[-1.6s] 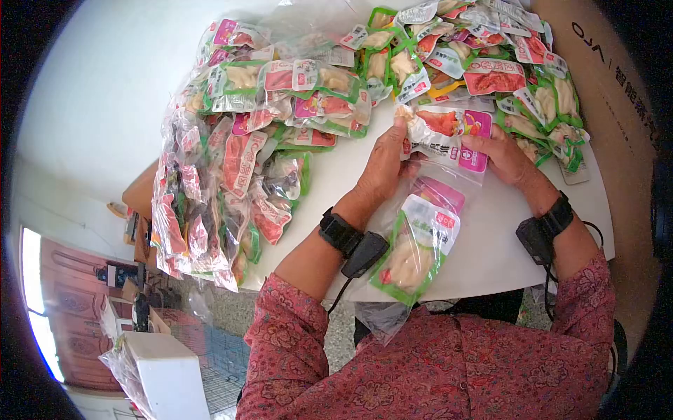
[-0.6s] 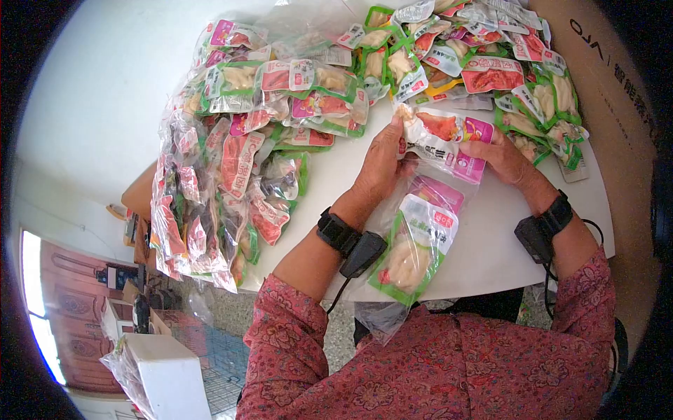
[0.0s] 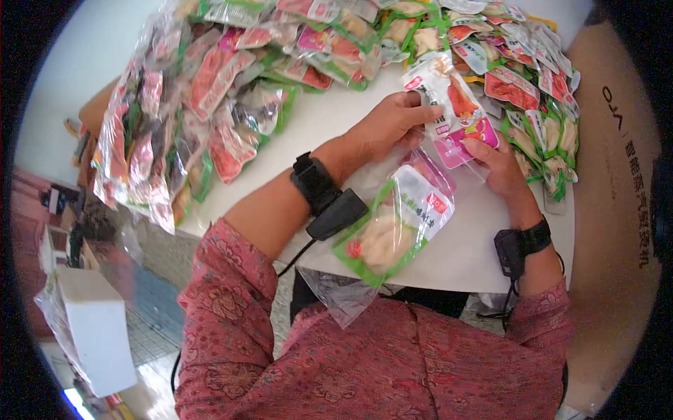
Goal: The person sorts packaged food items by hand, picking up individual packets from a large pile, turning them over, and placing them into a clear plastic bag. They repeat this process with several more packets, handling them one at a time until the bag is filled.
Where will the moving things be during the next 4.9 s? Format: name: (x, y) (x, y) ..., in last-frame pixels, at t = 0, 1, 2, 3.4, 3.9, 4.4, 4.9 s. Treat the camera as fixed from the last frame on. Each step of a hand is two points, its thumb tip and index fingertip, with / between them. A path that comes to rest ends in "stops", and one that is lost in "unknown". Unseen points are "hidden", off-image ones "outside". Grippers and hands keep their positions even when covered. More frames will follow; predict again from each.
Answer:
left hand: (439, 106)/(431, 118) (426, 97)/(435, 115) (440, 112)/(436, 119) (433, 103)/(435, 124) (434, 103)/(440, 120) (435, 105)/(439, 121) (426, 93)/(434, 113)
right hand: (471, 137)/(459, 133) (467, 141)/(455, 137) (471, 135)/(454, 135) (475, 134)/(464, 127) (467, 147)/(467, 124) (474, 139)/(466, 126) (463, 145)/(457, 117)

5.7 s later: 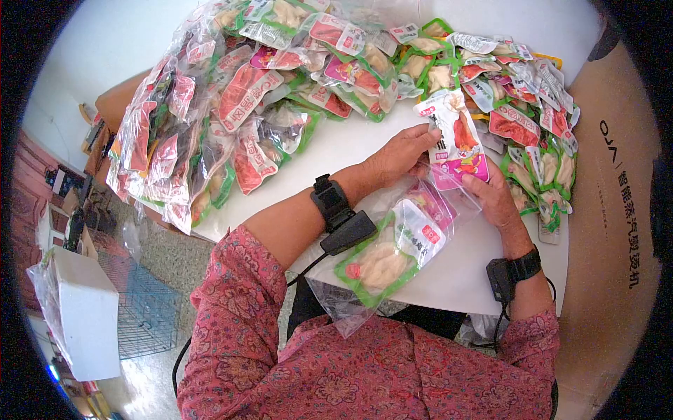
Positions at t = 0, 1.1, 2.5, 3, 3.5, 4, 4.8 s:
clear plastic bag with food packets: (397, 245) (395, 250) (428, 234) (408, 227) (408, 228) (409, 249) (408, 249)
purple and white snack packet: (454, 141) (484, 142) (424, 229) (400, 218) (400, 220) (401, 240) (405, 244)
red and white snack packet: (514, 125) (514, 125) (514, 125) (513, 125) (510, 127) (485, 137) (492, 145)
left hand: (437, 130)/(442, 148) (446, 188)/(439, 186) (520, 173)/(517, 168) (447, 146)/(448, 149) (441, 124)/(450, 145) (463, 150)/(462, 171) (450, 157)/(464, 127)
right hand: (467, 175)/(459, 157) (514, 145)/(508, 137) (459, 197)/(448, 180) (512, 146)/(519, 126) (510, 133)/(508, 113) (505, 131)/(492, 120) (509, 140)/(500, 127)

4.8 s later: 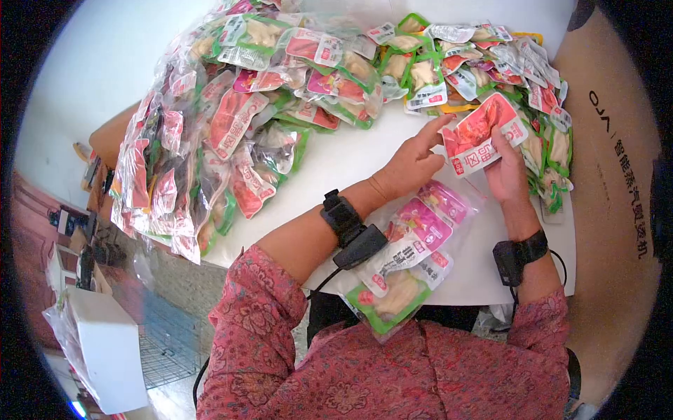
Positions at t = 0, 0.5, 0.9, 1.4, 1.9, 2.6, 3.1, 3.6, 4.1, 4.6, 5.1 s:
clear plastic bag with food packets: (412, 252) (413, 253) (412, 254) (412, 253) (411, 248) (411, 245) (411, 245) (411, 244) (411, 245) (412, 245) (407, 236)
red and white snack packet: (484, 134) (480, 147) (479, 146) (477, 142) (469, 129) (467, 126) stops
left hand: (441, 155)/(452, 123) (452, 166)/(454, 164) (452, 166)/(452, 165) (451, 163)/(450, 162) (446, 142)/(444, 134) (437, 135)/(446, 139) (435, 133)/(443, 138) (435, 134)/(442, 138) (436, 136)/(442, 135) (435, 134)/(441, 135) (435, 137)/(435, 107)
right hand: (499, 128)/(489, 116) (501, 129)/(483, 121) (501, 129)/(481, 120) (504, 127)/(484, 118) (486, 136)/(477, 126) (486, 132)/(468, 134) (493, 131)/(474, 132) (476, 136)/(460, 141) (475, 137)/(457, 142) (473, 136)/(457, 143) (479, 136)/(461, 142)

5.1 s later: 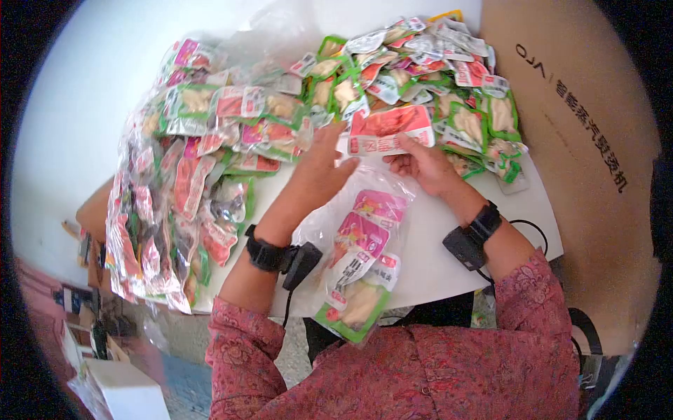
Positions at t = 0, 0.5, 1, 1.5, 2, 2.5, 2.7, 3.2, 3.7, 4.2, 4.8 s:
clear plastic bag with food packets: (360, 250) (365, 242) (365, 250) (363, 250) (368, 228) (363, 254) stops
red and white snack packet: (391, 129) (384, 136) (383, 136) (385, 137) (392, 131) (385, 138) (374, 142) (381, 136) stops
left hand: (353, 154)/(347, 126) (287, 362)/(356, 341) (164, 328)/(169, 366) (135, 369)/(128, 407) (395, 331)/(414, 310) (362, 146)/(365, 149) (343, 149)/(355, 153) (349, 155)/(352, 150) (353, 162)/(355, 149) stops
right hand: (403, 136)/(388, 148) (396, 137)/(382, 148) (393, 141)/(381, 147) (395, 142)/(384, 152) (402, 137)/(388, 149) (403, 136)/(389, 140) (401, 135)/(393, 139) (408, 131)/(400, 138) stops

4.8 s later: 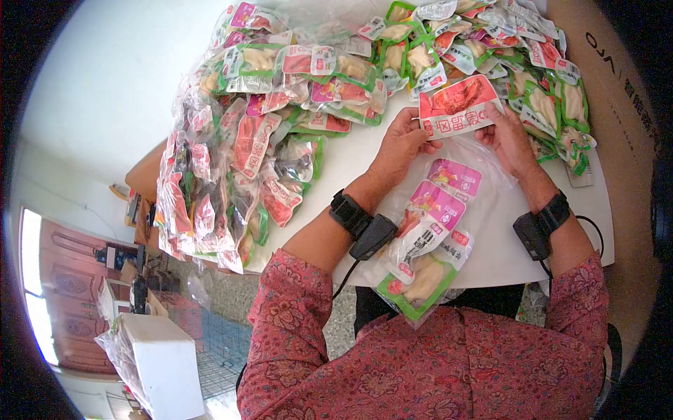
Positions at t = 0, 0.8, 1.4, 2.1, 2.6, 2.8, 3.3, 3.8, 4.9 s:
red and white snack packet: (460, 107) (458, 109) (459, 109) (448, 110) (438, 107) (438, 118) (436, 119) (436, 119) (414, 131)
left hand: (430, 129)/(432, 115) (431, 128)/(432, 117) (432, 131)/(431, 117) (420, 115)/(422, 102) (420, 111)/(433, 112) (417, 110)/(430, 115) (411, 109)/(431, 109) (408, 106)/(432, 110) (402, 110)/(410, 109)
right hand: (489, 103)/(479, 109) (487, 104)/(478, 111) (487, 105)/(478, 110) (481, 115)/(463, 115) (475, 121)/(457, 109) (475, 118)/(455, 118) (470, 118)/(457, 118) (470, 120)/(458, 121) (477, 110)/(446, 122)

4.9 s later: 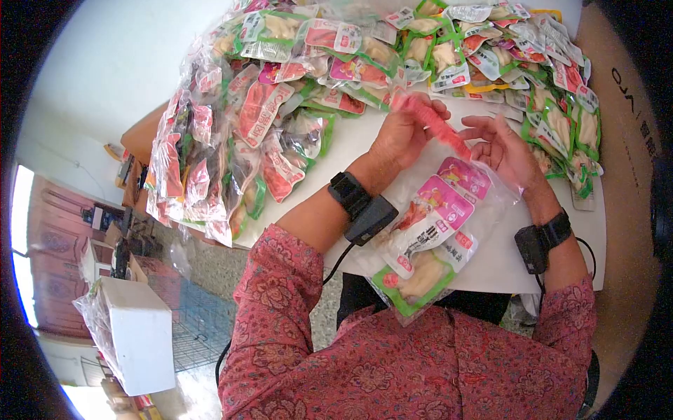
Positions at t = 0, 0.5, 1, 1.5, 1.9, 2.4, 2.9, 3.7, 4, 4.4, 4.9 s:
clear plastic bag with food packets: (433, 229) (433, 230) (427, 234) (428, 234) (425, 234) (434, 222) (434, 227) (427, 236) (427, 236) (426, 241) (427, 245)
purple and white snack packet: (429, 222) (428, 222) (425, 224) (425, 225) (424, 227) (425, 234) (428, 235) (430, 239) (430, 239) (433, 243) (433, 251)
red and white snack packet: (433, 124) (451, 135) (443, 132) (501, 107) (474, 138) (426, 193) (430, 195) (431, 196) (431, 196) (432, 204) (438, 211)
green and white snack packet: (553, 129) (553, 129) (553, 129) (553, 129) (553, 129) (553, 129) (543, 118) (525, 97) (481, 136) (486, 138) (500, 139)
left hand: (425, 101)/(433, 101) (439, 109)/(441, 110) (431, 98)/(430, 103) (455, 137)/(456, 133) (453, 127)/(454, 124) (450, 123)/(450, 123) (453, 125)/(453, 128) (455, 125)/(457, 121) (462, 139)/(462, 118) (462, 145)/(469, 129) (475, 171)/(483, 159)
right hand: (500, 115)/(466, 121) (489, 133)/(476, 121) (485, 135)/(464, 127) (533, 102)/(527, 94) (500, 113)/(490, 100) (486, 136)/(478, 128) (537, 133)/(555, 107) (538, 107)/(537, 90) (501, 122)/(494, 99) (501, 123)/(497, 105) (530, 104)/(512, 102)

